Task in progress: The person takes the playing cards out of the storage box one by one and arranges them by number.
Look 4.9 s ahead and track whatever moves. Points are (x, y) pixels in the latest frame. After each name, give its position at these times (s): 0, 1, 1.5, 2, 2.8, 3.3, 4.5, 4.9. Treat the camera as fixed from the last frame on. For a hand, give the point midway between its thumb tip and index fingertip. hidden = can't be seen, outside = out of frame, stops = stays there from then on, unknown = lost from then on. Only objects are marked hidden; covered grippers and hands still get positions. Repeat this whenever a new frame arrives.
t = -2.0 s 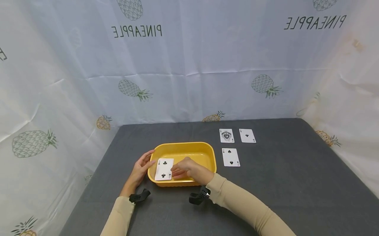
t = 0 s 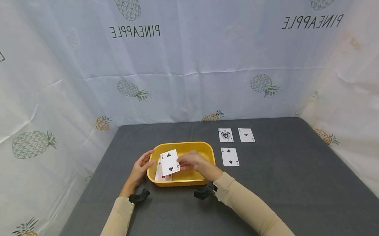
two of clubs playing card: (170, 162) (196, 152) (216, 151) (235, 150) hidden hidden (254, 157) (254, 157)
right hand: (177, 164) (204, 152) unknown

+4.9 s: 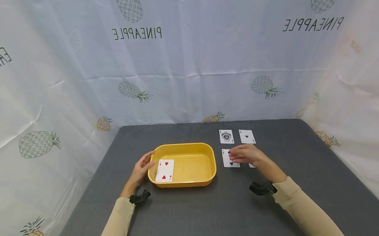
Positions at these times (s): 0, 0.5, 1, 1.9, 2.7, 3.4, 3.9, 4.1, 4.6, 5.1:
two of hearts playing card: (165, 170) (165, 170) (165, 170) (165, 170) (163, 170) (164, 169) (165, 169) (166, 167) (177, 160) (193, 154)
right hand: (231, 154) (212, 157) (196, 163) (176, 172) (168, 171) (170, 172) (170, 170) (172, 168) (183, 162) (200, 156)

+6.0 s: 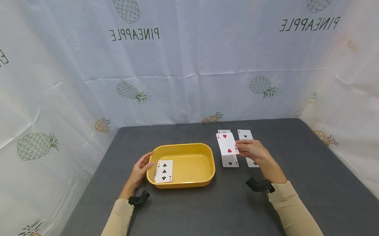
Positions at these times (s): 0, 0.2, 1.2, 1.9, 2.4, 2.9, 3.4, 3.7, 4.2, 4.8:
two of hearts playing card: (227, 144) (235, 144) (278, 150) (278, 155) stops

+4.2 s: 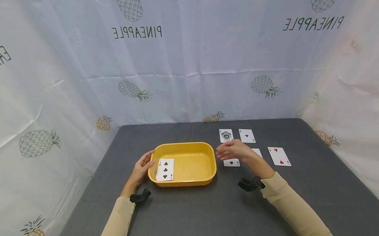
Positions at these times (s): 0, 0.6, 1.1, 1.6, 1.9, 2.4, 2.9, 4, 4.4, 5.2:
three of clubs playing card: (165, 170) (165, 170) (165, 170) (165, 170) (165, 170) (163, 167) (163, 166) (192, 159) (206, 161) (228, 173)
right hand: (218, 151) (192, 165) (182, 175) (173, 173) (170, 172) (166, 171) (167, 170) (200, 163) (214, 165) (237, 178)

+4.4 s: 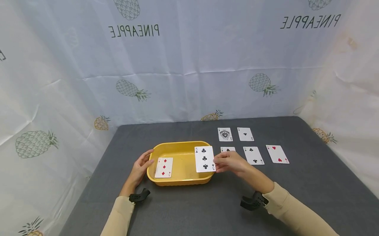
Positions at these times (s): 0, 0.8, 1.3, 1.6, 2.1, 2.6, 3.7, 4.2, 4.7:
three of clubs playing card: (205, 159) (227, 171) (233, 180) (234, 183) stops
right hand: (213, 164) (236, 177) (241, 186) (243, 190) (245, 192) (245, 189) (201, 171) (189, 167) (182, 168)

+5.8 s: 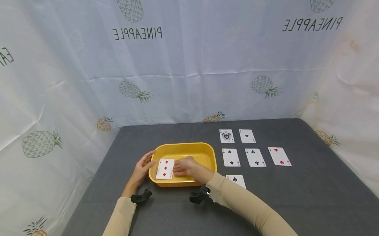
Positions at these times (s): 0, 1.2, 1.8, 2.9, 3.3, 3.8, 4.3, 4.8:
three of diamonds playing card: (165, 168) (166, 168) (168, 168) (179, 164) (188, 164) (201, 165) (218, 162) (234, 164)
right hand: (174, 166) (171, 169) (172, 166) (187, 165) (194, 163) (208, 164) (225, 162) (241, 165)

